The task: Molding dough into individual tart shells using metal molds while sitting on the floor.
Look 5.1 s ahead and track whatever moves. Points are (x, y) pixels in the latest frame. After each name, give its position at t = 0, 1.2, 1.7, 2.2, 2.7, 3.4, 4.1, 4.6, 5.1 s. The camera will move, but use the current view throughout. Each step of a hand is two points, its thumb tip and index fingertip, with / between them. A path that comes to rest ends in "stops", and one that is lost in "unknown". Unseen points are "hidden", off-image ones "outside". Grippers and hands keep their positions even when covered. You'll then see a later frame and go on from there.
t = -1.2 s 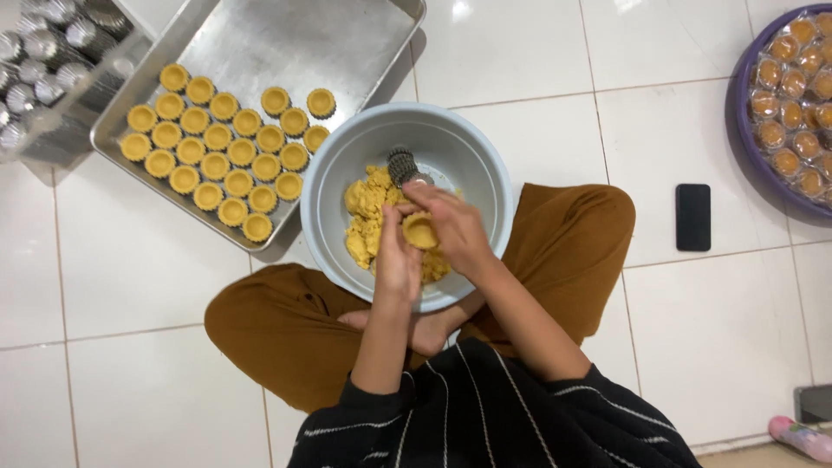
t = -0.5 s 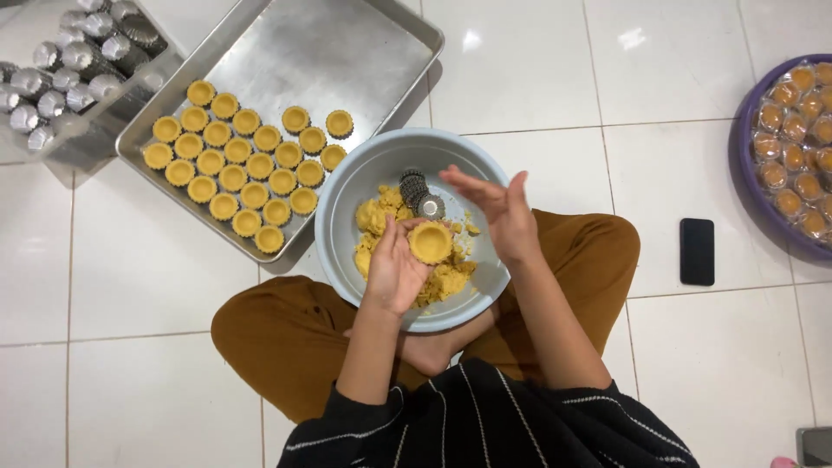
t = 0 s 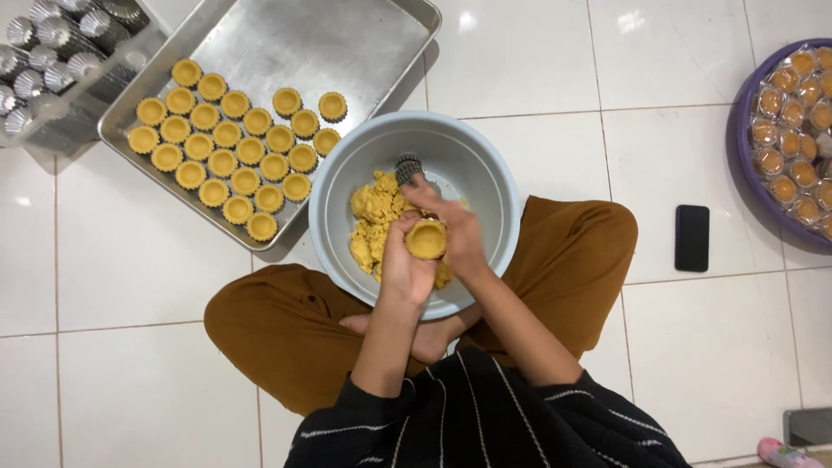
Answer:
fluted metal tart mold lined with yellow dough: (425, 239) (427, 248) (425, 247) (413, 243) (411, 245) (410, 244) (404, 244) (401, 245) (415, 232)
left hand: (414, 223)/(419, 221) (414, 230)/(424, 229) (404, 233)/(416, 224) (391, 220)/(406, 227) (381, 218)/(401, 229) (387, 220)/(400, 229) (384, 227)/(388, 236) (386, 232)/(389, 235) (409, 228)/(407, 209)
right hand: (460, 206)/(409, 195) (440, 210)/(398, 204) (487, 190)/(410, 183) (446, 212)/(423, 198) (417, 236)/(416, 218) (412, 233)/(411, 217) (406, 240)/(408, 219) (411, 236)/(410, 218) (427, 233)/(426, 209)

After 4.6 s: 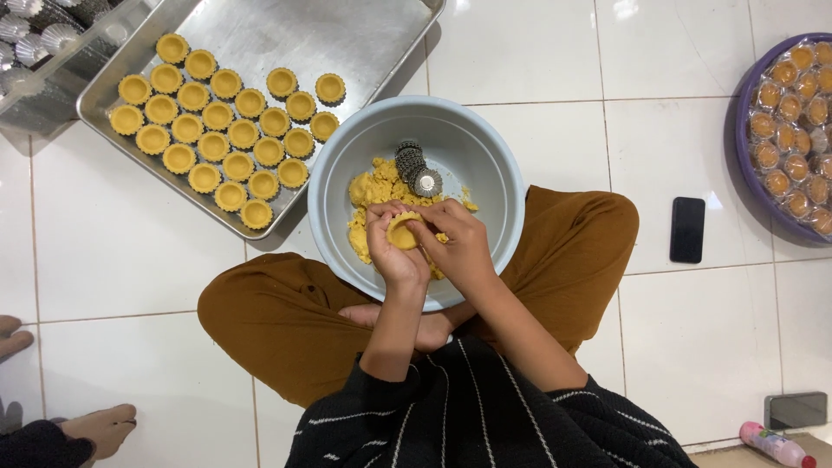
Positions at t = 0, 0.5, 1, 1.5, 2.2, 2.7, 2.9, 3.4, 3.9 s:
fluted metal tart mold lined with yellow dough: (404, 230) (419, 217) (430, 228) (442, 240) (423, 228) (436, 233) (416, 222) (420, 232) (444, 250)
left hand: (389, 216)/(392, 220) (413, 213)/(412, 193) (386, 212)/(423, 209) (400, 199)/(443, 213) (383, 208)/(404, 212) (421, 216)/(431, 209) (397, 216)/(402, 207) (401, 216)/(405, 213) (403, 205)/(436, 192)
right hand: (415, 221)/(414, 202) (431, 218)/(431, 193) (445, 209)/(416, 191) (459, 178)/(398, 181) (433, 219)/(431, 197) (453, 202)/(422, 198) (439, 215)/(444, 191) (429, 227)/(431, 200) (445, 216)/(410, 193)

